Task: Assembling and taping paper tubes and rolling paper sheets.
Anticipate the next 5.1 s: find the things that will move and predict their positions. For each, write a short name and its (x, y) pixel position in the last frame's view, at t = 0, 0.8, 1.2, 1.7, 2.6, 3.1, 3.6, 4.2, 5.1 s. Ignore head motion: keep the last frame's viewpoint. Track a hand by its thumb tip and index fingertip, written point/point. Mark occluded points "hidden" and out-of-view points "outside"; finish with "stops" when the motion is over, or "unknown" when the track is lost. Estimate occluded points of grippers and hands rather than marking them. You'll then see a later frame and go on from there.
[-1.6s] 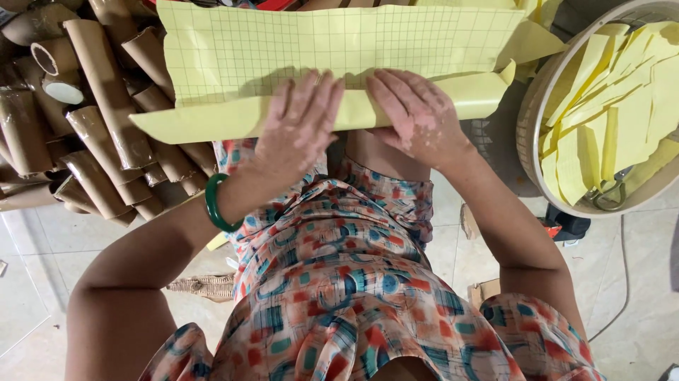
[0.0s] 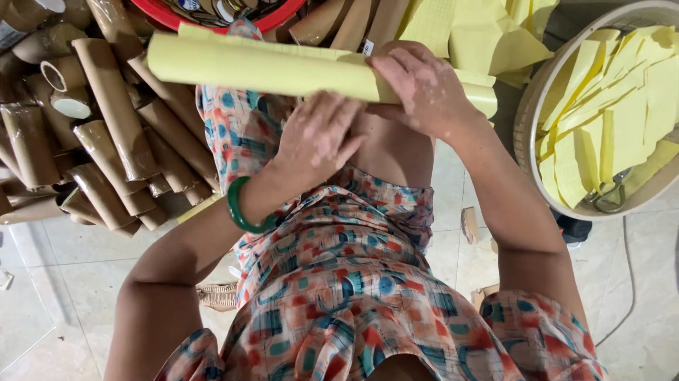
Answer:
yellow grid paper sheet: (318, 72) outside outside outside outside (347, 4) (375, 26) (407, 50) (383, 69)
cardboard tube with white label: (384, 25) (384, 25) (384, 25) (384, 25) (384, 25) (386, 82) (388, 105) (391, 102) (381, 107)
left hand: (362, 130)/(353, 92) outside outside outside unknown
right hand: (370, 108)/(374, 56) outside (403, 38)/outside (404, 3)/outside (397, 21)/outside (407, 14)/(416, 10) (373, 85)/(414, 44) (378, 89)/(412, 56) (390, 99)/(405, 57)

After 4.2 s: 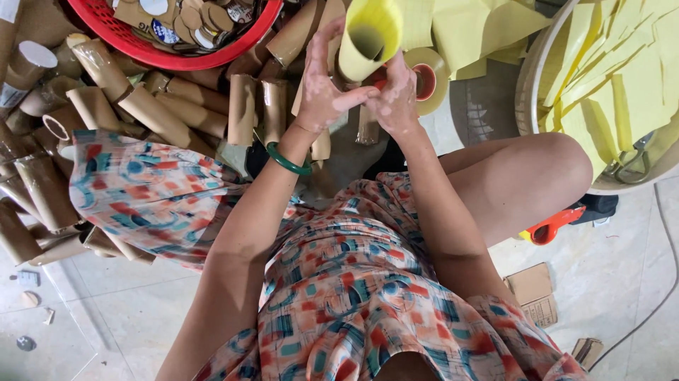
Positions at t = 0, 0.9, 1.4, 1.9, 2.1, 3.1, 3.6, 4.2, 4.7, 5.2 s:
yellow grid paper sheet: (369, 37) (351, 59) (369, 79) (365, 82) (361, 88) (345, 96) (343, 92) (350, 94) (345, 114) (345, 114)
cardboard tube with white label: (349, 80) (345, 88) (362, 93) (359, 93) (359, 96) (342, 100) (339, 94) (346, 94) (343, 115) (343, 115)
orange tape dispenser with tape roll: (418, 81) (418, 81) (418, 81) (418, 81) (418, 81) (430, 84) (429, 80) (438, 61) (391, 80) (390, 65)
left hand: (377, 86)/(343, 23) (342, 54)/(348, 25) (357, 69)/(370, 52) (358, 77)/(367, 51) (356, 80)/(363, 52) (334, 94)/(349, 74) (337, 86)/(348, 65) (346, 91)/(353, 68) (317, 76)/(318, 62) (280, 82)/(279, 72)
right hand: (352, 79)/(375, 41) (361, 85)/(369, 43) (365, 78)/(364, 57) (378, 93)/(364, 55) (370, 82)/(359, 65) (379, 99)/(419, 68) (374, 107)/(409, 71) (417, 75)/(436, 52) (418, 104)/(428, 59) (430, 92)/(448, 65)

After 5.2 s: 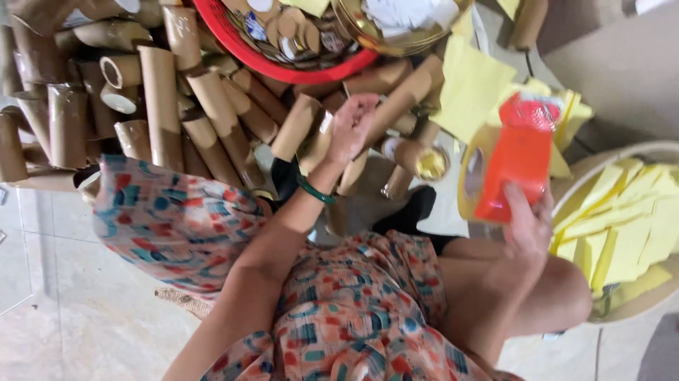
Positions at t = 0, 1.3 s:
orange tape dispenser with tape roll: (511, 164) (515, 127)
left hand: (372, 109)/(375, 99) (300, 43)/(298, 29)
right hand: (512, 186)/(531, 167) (518, 147)/(532, 124)

